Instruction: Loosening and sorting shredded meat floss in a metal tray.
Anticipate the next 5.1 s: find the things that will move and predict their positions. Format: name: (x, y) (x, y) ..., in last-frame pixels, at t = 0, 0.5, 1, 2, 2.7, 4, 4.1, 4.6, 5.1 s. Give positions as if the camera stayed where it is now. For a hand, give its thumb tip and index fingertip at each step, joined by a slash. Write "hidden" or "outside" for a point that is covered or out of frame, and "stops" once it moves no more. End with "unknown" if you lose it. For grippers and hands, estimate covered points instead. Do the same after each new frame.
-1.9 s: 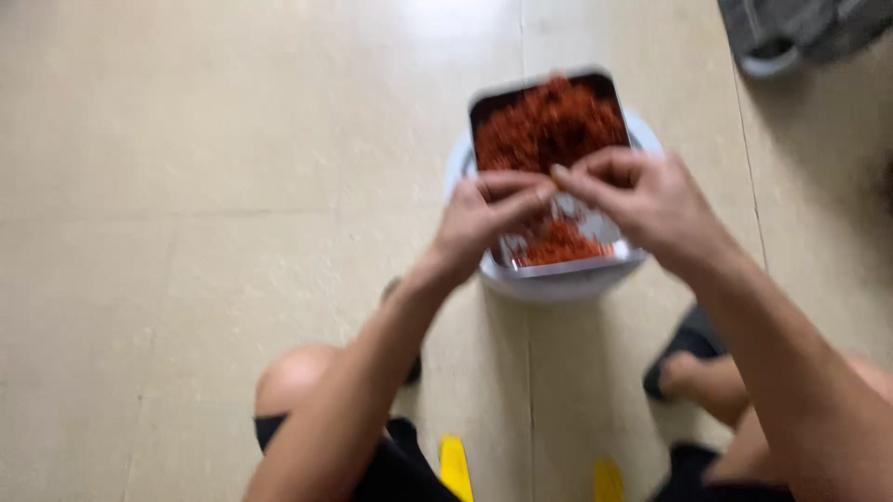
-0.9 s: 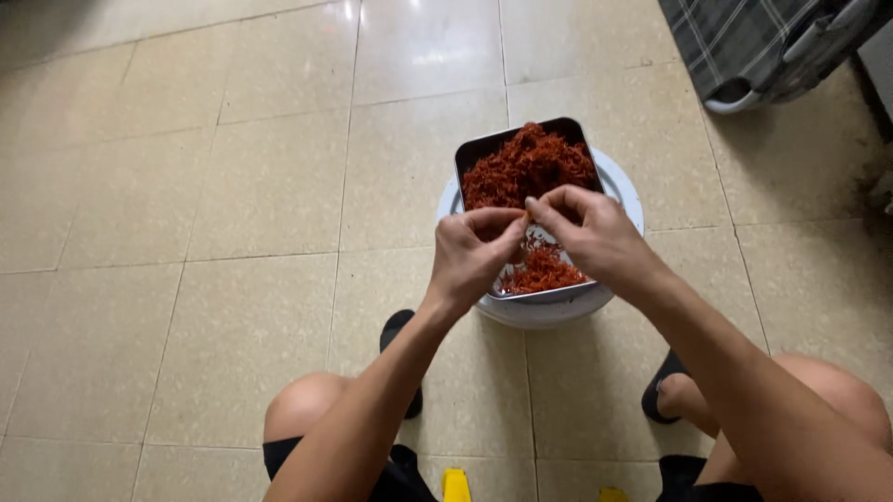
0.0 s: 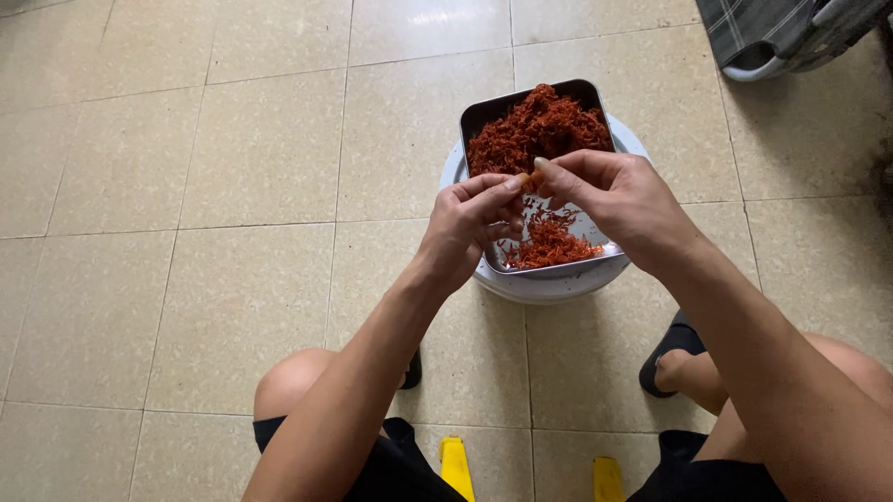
small piece of red meat floss: (532, 179) (528, 177) (543, 180) (525, 184) (542, 185) (542, 222) (534, 222) (529, 201) (535, 193)
left hand: (509, 183)/(523, 186) (511, 180)/(528, 177) (535, 195)/(543, 181) (516, 188)/(521, 184) (533, 197)/(540, 187) (541, 228)/(513, 238) (529, 226)/(514, 232) (508, 193)/(524, 186) (532, 210)/(534, 170)
right hand: (548, 175)/(538, 184) (554, 169)/(541, 185) (550, 173)/(543, 191) (561, 162)/(555, 181) (545, 174)/(548, 184) (552, 197)/(565, 192) (560, 198)/(576, 189) (543, 201)/(547, 194) (541, 190)/(548, 190)

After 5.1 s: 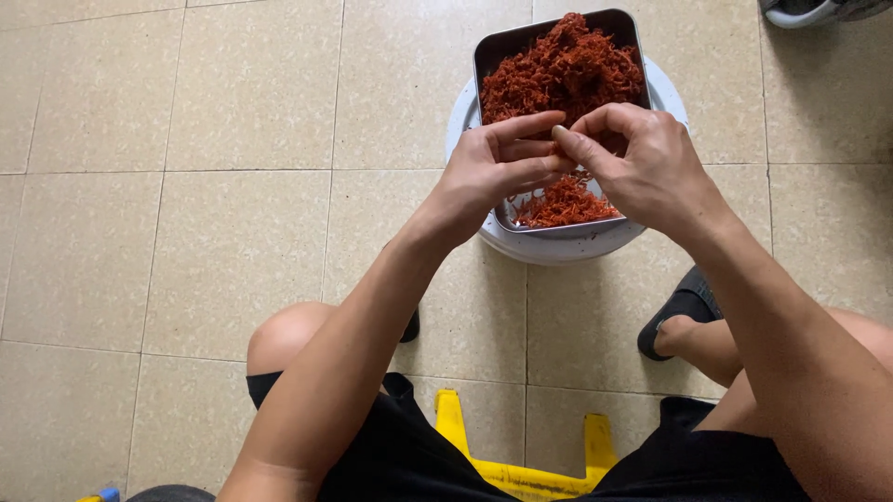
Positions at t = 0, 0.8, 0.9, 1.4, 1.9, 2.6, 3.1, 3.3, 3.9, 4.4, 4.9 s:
small piece of red meat floss: (560, 144) (550, 140) (556, 140) (563, 137) (567, 137) (568, 136) (570, 129) (563, 138) (556, 133) (559, 138) (544, 145)
left hand: (556, 162)/(560, 116) (541, 151)/(543, 114) (548, 153)/(549, 111) (541, 136)/(556, 142) (547, 145)/(565, 150) (550, 134)/(568, 146) (550, 139)/(565, 137) (550, 144)/(561, 139) (539, 138)/(546, 133) (549, 142)/(560, 135) (536, 147)/(539, 144)
right hand: (567, 139)/(573, 140) (589, 142)/(590, 130) (574, 138)/(581, 140) (579, 127)/(578, 144) (581, 117)/(583, 132) (575, 122)/(576, 121) (584, 118)/(573, 134) (571, 136)/(572, 142) (579, 128)/(571, 143) (568, 137)/(571, 135) (576, 126)/(578, 136)

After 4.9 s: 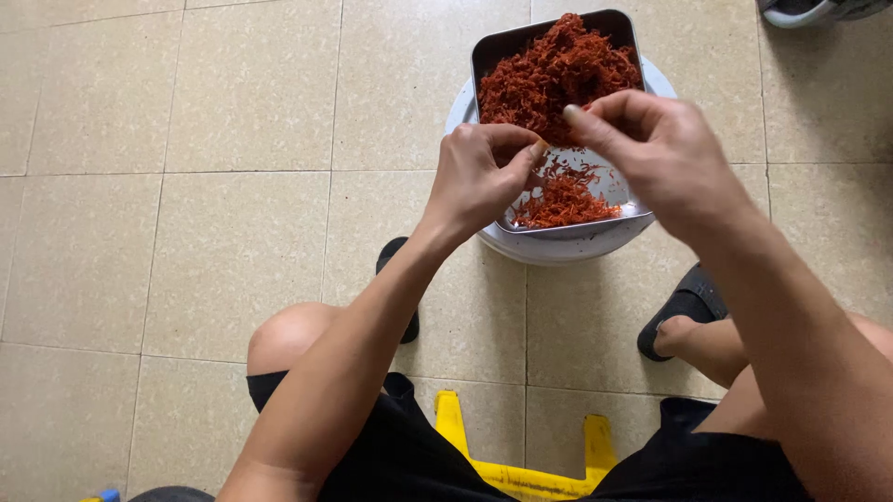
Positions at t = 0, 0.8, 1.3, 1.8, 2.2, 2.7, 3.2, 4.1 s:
small piece of red meat floss: (544, 145) (564, 143) (561, 140) (565, 135) (562, 135) (555, 134) (579, 134) (568, 144)
left hand: (536, 147)/(539, 144) (562, 152)/(572, 140) (551, 148)/(561, 143) (552, 140)/(562, 131) (549, 137)/(558, 129) (547, 134)/(552, 128) (558, 153)/(548, 154) (561, 150)/(563, 142)
right hand: (576, 126)/(578, 136) (571, 137)/(573, 136) (566, 136)/(569, 141) (576, 135)/(577, 133) (575, 142)/(582, 130) (570, 148)/(572, 132) (588, 125)/(590, 122) (571, 134)/(572, 144)

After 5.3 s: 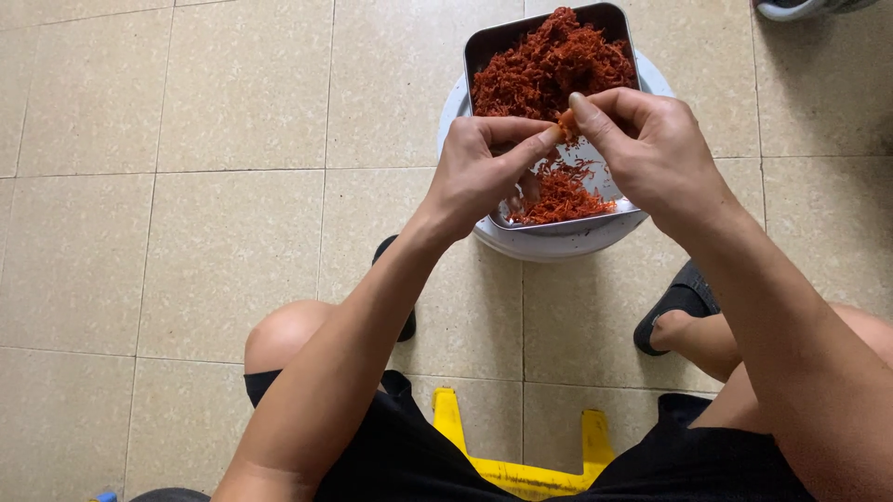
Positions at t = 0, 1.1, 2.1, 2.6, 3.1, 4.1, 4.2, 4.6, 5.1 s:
small piece of red meat floss: (568, 125) (555, 155) hidden hidden hidden hidden hidden hidden hidden
clump of red meat floss: hidden hidden hidden hidden hidden hidden hidden (604, 67) (600, 46)
left hand: (549, 136)/(558, 129) (556, 157)/(555, 160) (553, 188)/(546, 183) (522, 177)/(524, 168) (510, 167)/(517, 164) (513, 152)/(512, 150) (526, 147)/(525, 150) (542, 146)/(538, 148) (551, 142)/(546, 141)
right hand: (578, 111)/(566, 118) (564, 146)/(566, 155) (593, 170)/(592, 155) (591, 191)/(565, 182) (556, 195)/(541, 169) (535, 134)/(547, 92) (582, 90)/(592, 49) (606, 85)/(603, 57) (615, 62)/(612, 30)

